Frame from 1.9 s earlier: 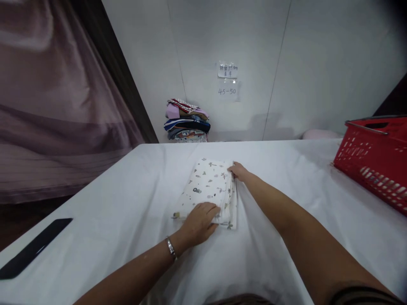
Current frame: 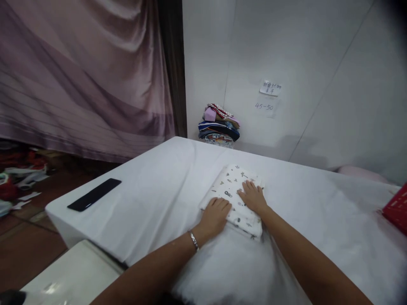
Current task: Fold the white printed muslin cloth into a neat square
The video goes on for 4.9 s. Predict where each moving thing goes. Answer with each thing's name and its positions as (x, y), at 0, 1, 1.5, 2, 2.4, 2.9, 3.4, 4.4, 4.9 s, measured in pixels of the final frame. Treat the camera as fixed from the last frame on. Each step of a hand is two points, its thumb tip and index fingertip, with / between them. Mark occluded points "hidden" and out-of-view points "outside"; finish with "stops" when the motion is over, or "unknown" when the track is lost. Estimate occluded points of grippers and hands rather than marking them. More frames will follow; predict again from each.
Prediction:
white printed muslin cloth: (233, 198) (234, 197) (218, 198) (217, 199) (223, 206) (225, 208) (220, 203) (223, 199) (223, 201)
left hand: (224, 218)/(233, 209) (201, 207)/(210, 198) (183, 193)/(187, 189) (185, 194)/(188, 191) (196, 180)/(196, 181) (206, 186)/(199, 185) (217, 178)/(214, 171) (245, 224)/(247, 208) (250, 221)/(250, 206)

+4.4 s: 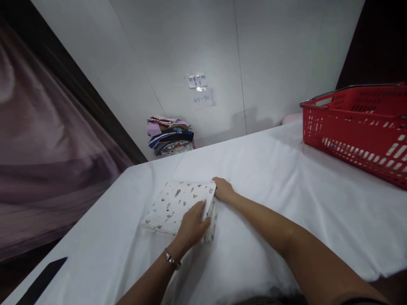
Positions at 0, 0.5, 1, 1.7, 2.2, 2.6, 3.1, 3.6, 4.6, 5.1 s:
left hand: (207, 218)/(206, 202) (209, 213)/(208, 199) (206, 192)/(203, 184) (208, 193)/(205, 185) (210, 192)/(207, 185) (215, 203)/(211, 199) (214, 185)/(212, 183) (213, 183)/(212, 182) (192, 183)/(188, 180) (215, 211)/(210, 207)
right hand: (213, 188)/(211, 183) (216, 189)/(213, 186) (217, 188)/(214, 186) (219, 188)/(216, 186) (221, 187)/(217, 187) stops

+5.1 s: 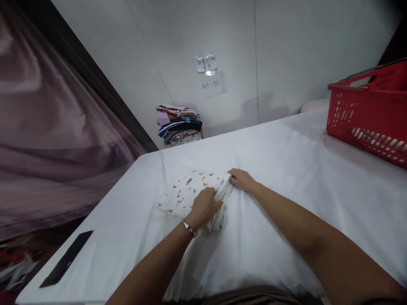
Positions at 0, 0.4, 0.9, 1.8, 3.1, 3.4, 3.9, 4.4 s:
left hand: (220, 202)/(215, 198) (217, 199)/(214, 204) (219, 191)/(212, 203) (206, 191)/(205, 183) (207, 192)/(204, 184) (211, 177)/(210, 173) (215, 171)/(217, 173) (218, 168)/(216, 175)
right hand: (229, 178)/(226, 177) (230, 178)/(226, 177) (233, 181)/(230, 174) (221, 191)/(226, 199) (219, 198)/(226, 202) (218, 190)/(225, 196) (221, 189)/(226, 193) (222, 181)/(226, 185)

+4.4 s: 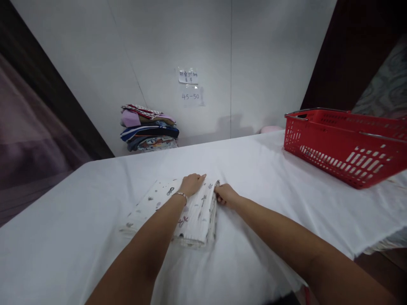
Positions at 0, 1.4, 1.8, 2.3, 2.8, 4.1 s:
white printed muslin cloth: (174, 210) (181, 215) (183, 214) (173, 214) (175, 213) (182, 215)
left hand: (206, 175)/(202, 184) (158, 180)/(152, 187) (166, 182)/(158, 186) (212, 202)/(211, 186) (217, 210)/(217, 192) (194, 246)/(199, 227)
right hand: (211, 189)/(215, 192) (215, 188)/(217, 190) (214, 188)/(216, 189) (216, 189)/(216, 189) (215, 182)/(214, 177) (221, 221)/(204, 216)

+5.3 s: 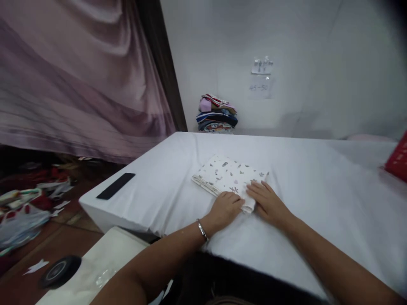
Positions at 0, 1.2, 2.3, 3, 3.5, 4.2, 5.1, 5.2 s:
white printed muslin cloth: (230, 180) (231, 181) (227, 178) (227, 182) (230, 175) (233, 166) (234, 169) (233, 169)
left hand: (242, 209)/(244, 204) (196, 180)/(203, 177) (200, 173)/(197, 175) (201, 167)/(199, 172) (204, 172)/(203, 175) (215, 180)/(216, 174) (216, 183)/(219, 180) (216, 185)/(219, 183)
right hand: (258, 204)/(244, 191) (242, 211)/(234, 204) (258, 174)/(260, 167) (256, 173)/(256, 170) (250, 157)/(251, 155) (249, 182)/(244, 180) stops

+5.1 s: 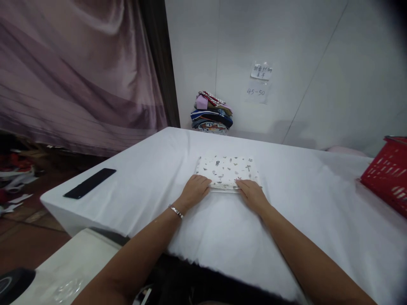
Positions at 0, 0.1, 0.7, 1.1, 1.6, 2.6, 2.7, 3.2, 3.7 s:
left hand: (207, 187)/(211, 184) (208, 189)/(211, 187) (218, 184)/(218, 185) (220, 185)/(221, 186) (219, 183)/(220, 186) (221, 186)/(220, 185) (220, 185)/(220, 186) stops

